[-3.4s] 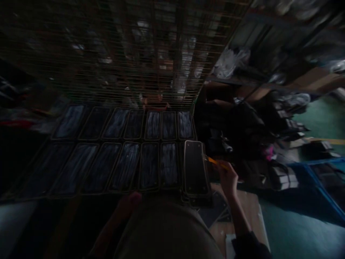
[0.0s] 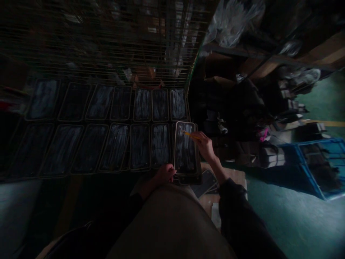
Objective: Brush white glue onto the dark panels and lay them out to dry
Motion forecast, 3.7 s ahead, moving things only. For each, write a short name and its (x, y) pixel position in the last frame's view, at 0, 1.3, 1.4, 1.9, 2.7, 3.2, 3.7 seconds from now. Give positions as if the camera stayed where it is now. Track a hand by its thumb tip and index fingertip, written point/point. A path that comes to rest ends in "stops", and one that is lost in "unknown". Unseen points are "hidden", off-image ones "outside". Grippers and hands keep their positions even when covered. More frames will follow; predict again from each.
orange-handled glue brush: (190, 135) (193, 155) (192, 165) (203, 143) (200, 145) (191, 128) (192, 140)
right hand: (193, 138)/(190, 137) (197, 157)/(193, 155) (197, 165)/(194, 163) (208, 145)/(205, 144) (202, 146)/(199, 145) (193, 131)/(189, 129) (195, 145)/(190, 143)

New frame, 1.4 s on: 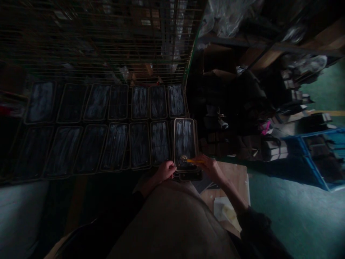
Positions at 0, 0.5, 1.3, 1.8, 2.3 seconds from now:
orange-handled glue brush: (191, 161) (202, 139) (198, 141) (189, 124) (190, 136)
right hand: (196, 161)/(193, 160) (206, 141)/(204, 140) (201, 142)/(198, 141) (191, 127)/(187, 125) (193, 141)/(188, 140)

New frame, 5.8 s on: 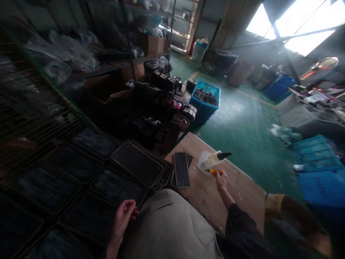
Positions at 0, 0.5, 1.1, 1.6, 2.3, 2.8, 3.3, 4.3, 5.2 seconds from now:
orange-handled glue brush: (214, 171) (213, 161) (213, 161) (215, 162) (216, 167) (211, 158) (142, 149) (126, 146) (131, 160)
left hand: (136, 203)/(133, 202) (154, 189)/(150, 191) (157, 183)/(152, 189) (156, 182)/(152, 188) (155, 183)/(151, 187) (155, 179)/(149, 185) (150, 183)/(146, 188) (147, 185)/(145, 190) (147, 187)/(145, 190)
right hand: (216, 168)/(216, 169) (214, 159)/(213, 161) (213, 161)/(211, 162) (217, 161)/(216, 162) (219, 163)/(218, 163) (215, 155)/(214, 156) (148, 147)/(145, 147) (130, 146)/(127, 148) (133, 157)/(132, 158)

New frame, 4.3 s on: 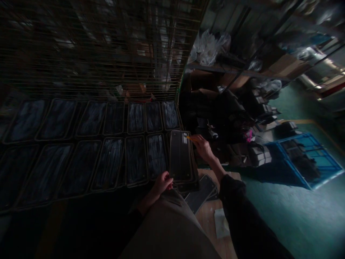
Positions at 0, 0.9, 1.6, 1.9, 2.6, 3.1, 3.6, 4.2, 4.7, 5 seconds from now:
orange-handled glue brush: (191, 138) (185, 150) (182, 169) (178, 169) (178, 141) (185, 135) (187, 148) (189, 171) (188, 139) (194, 169)
right hand: (193, 142)/(190, 140) (188, 150)/(186, 150) (185, 168)/(182, 168) (181, 162)/(180, 163) (181, 144)/(178, 143) (187, 138)/(185, 137) (189, 146)/(187, 145) (193, 170)/(189, 170) (191, 143)/(188, 142) (197, 172)/(192, 170)

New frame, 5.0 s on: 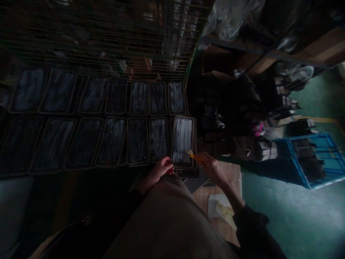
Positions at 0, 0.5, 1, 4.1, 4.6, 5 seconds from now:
orange-handled glue brush: (196, 157) (185, 168) (192, 159) (183, 153) (197, 128) (197, 127)
dark rectangular panel with tan rim: (183, 142) (184, 141) (184, 141) (87, 93) stops
right hand: (199, 160)/(193, 158) (192, 173)/(186, 170) (199, 161)/(195, 158) (183, 164)/(182, 156) (200, 133)/(196, 129) (198, 131)/(193, 128)

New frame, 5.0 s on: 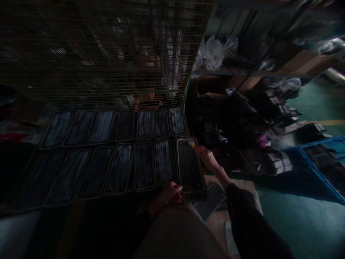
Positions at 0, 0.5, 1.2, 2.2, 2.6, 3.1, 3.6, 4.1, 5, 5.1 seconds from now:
orange-handled glue brush: (196, 147) (200, 161) (204, 190) (196, 170) (193, 146) (191, 156) (190, 173) (195, 182) (197, 156) (195, 165)
right hand: (198, 151)/(193, 149) (204, 164)/(199, 161) (206, 191)/(201, 191) (198, 172)/(193, 170) (195, 149)/(191, 148) (196, 158)/(192, 156) (194, 178)/(188, 175) (201, 175)/(198, 175) (201, 160)/(198, 157) (198, 167)/(195, 165)

